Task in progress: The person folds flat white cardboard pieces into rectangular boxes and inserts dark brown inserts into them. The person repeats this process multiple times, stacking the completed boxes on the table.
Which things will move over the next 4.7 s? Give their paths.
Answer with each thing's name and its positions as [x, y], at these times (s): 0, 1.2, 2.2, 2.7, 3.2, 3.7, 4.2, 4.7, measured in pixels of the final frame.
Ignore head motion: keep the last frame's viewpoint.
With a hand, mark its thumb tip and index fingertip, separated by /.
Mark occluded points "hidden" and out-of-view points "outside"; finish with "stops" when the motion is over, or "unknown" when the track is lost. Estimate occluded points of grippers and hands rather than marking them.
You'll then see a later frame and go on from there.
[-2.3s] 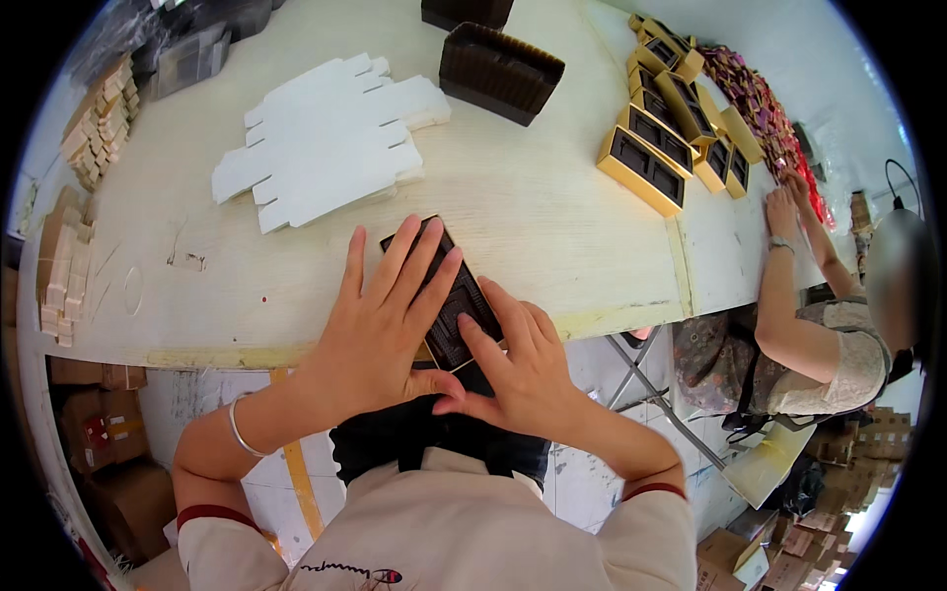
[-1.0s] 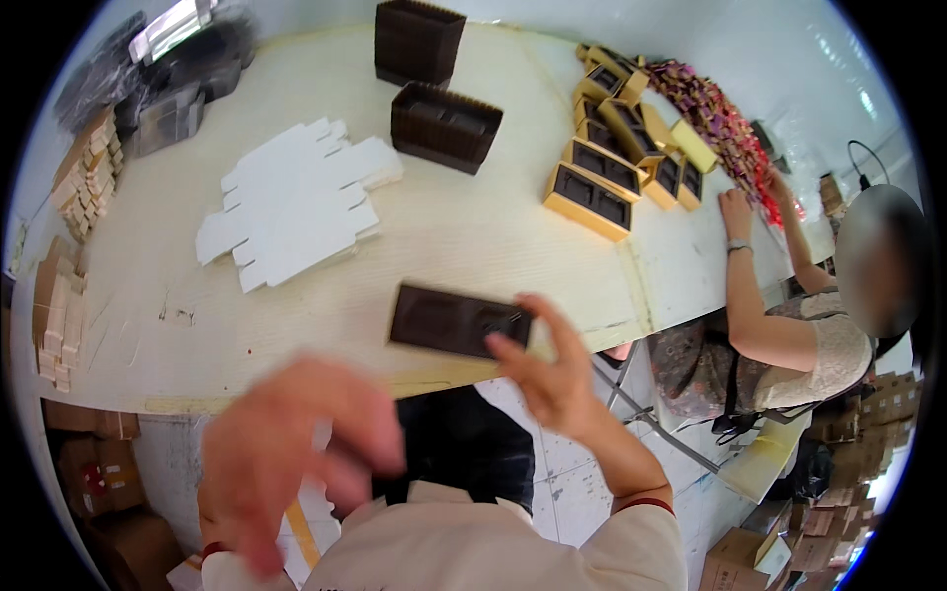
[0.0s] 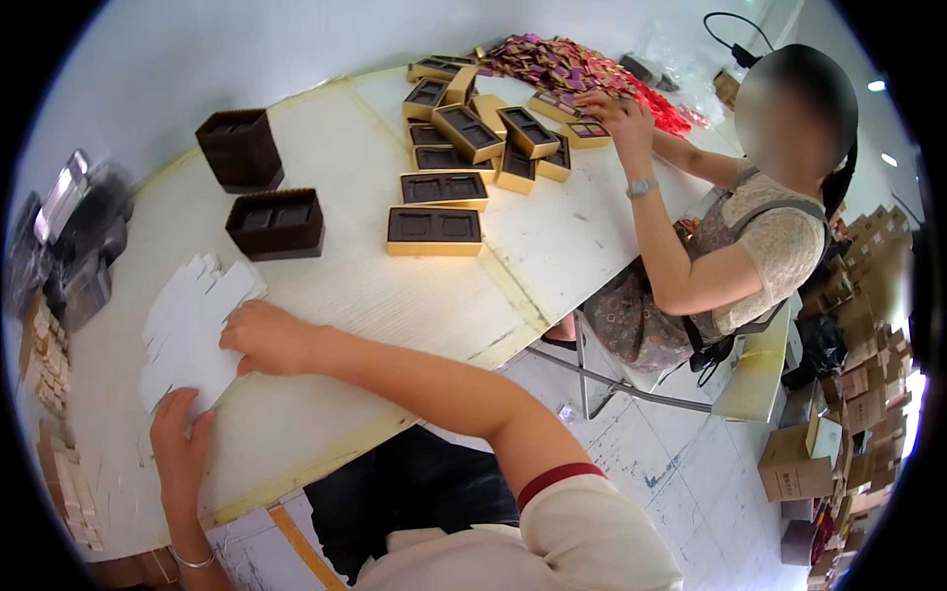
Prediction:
white and gold cardboard box blank: [200, 332] [301, 416] [348, 464] [312, 414] [301, 426] [297, 423] [312, 418] [307, 439]
left hand: [204, 423]/[191, 395] [338, 456]/[331, 440] [301, 427]/[301, 406] [323, 465]/[313, 443] [351, 469]/[338, 445] [307, 434]/[300, 421] [306, 441]/[317, 420] [333, 490]/[326, 456]
right hand: [244, 375]/[240, 358] [386, 435]/[367, 415] [424, 459]/[389, 425] [375, 423]/[366, 402] [393, 446]/[364, 427] [385, 406]/[360, 407] [361, 446]/[348, 436] [375, 468]/[371, 454]

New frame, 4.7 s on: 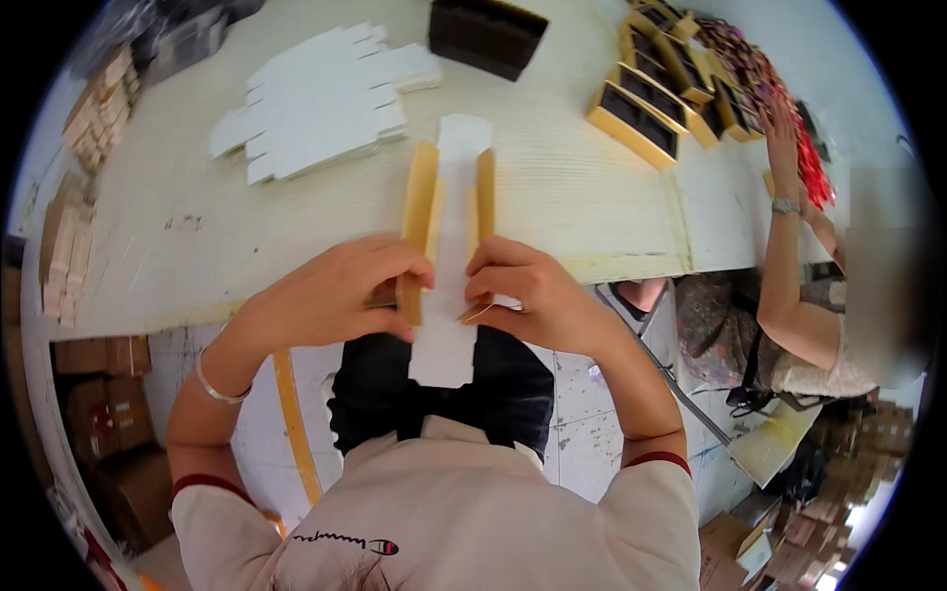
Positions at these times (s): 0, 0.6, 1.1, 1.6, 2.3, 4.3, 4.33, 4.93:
white and gold cardboard box blank: [453, 244] [447, 242] [441, 228] [445, 227] [452, 226] [445, 230] [443, 229] [436, 219]
left hand: [408, 330]/[423, 285] [449, 308]/[441, 301] [436, 311]/[440, 282] [446, 316]/[437, 301] [439, 317]/[440, 307] [444, 308]/[459, 296] [444, 308]/[458, 298] [442, 285]/[447, 261]
right hand: [471, 322]/[480, 303] [498, 338]/[458, 294] [467, 310]/[468, 296] [465, 312]/[456, 292] [474, 320]/[476, 300] [497, 321]/[475, 279] [503, 324]/[476, 277] [466, 290]/[465, 272]

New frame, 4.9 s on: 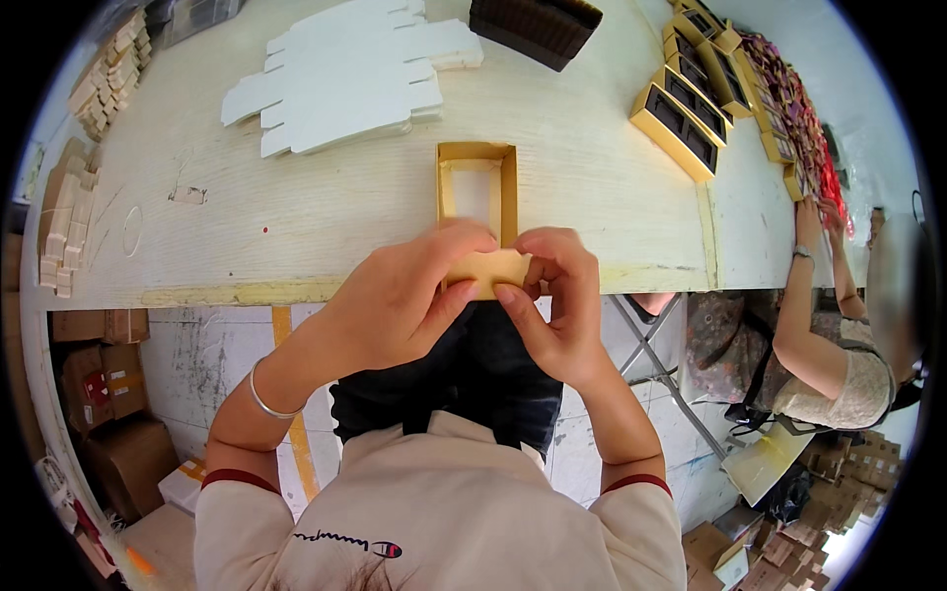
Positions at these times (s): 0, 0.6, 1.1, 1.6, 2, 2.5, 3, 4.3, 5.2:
white and gold cardboard box blank: [478, 214] [482, 209] [490, 207] [447, 190] [479, 227] [437, 241] [461, 285] [735, 97] [700, 57]
dark brown plastic insert: [536, 16] [536, 16] [536, 16] [536, 16] outside [533, 233] [470, 263] [746, 92] [703, 50]
white and gold cardboard box blank: [351, 74] [351, 74] [351, 74] [351, 74] [351, 74] [351, 74] [351, 74] [351, 74] [490, 210]
left hand: [473, 285]/[481, 259] [466, 301]/[456, 289] [458, 288]/[494, 157] [445, 277]/[455, 145] [434, 285]/[475, 186] [443, 284]/[457, 171] [427, 286]/[469, 194] [360, 165]/[345, 103] [475, 292]/[476, 259]
right hand: [496, 290]/[499, 272] [487, 303]/[494, 284] [530, 182]/[534, 148] [585, 63]/[598, 36] [572, 19]/[594, 25] [546, 193]/[560, 192] [545, 306]/[541, 269] [742, 167]/[763, 118] [533, 299]/[540, 263]

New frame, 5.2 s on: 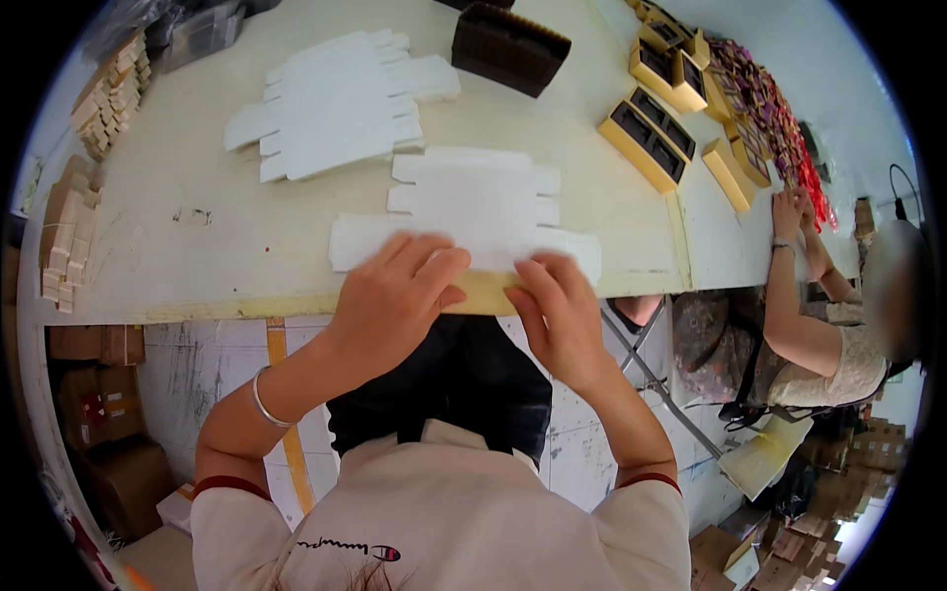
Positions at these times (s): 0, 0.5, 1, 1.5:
white and gold cardboard box blank: [469, 229] [466, 218] [480, 266] [457, 271]
left hand: [457, 304]/[456, 273] [440, 281]/[440, 266] [484, 338]/[459, 255] [439, 214]/[482, 178]
right hand: [511, 308]/[515, 274] [510, 288]/[506, 275] [488, 342]/[488, 299] [520, 323]/[518, 308]

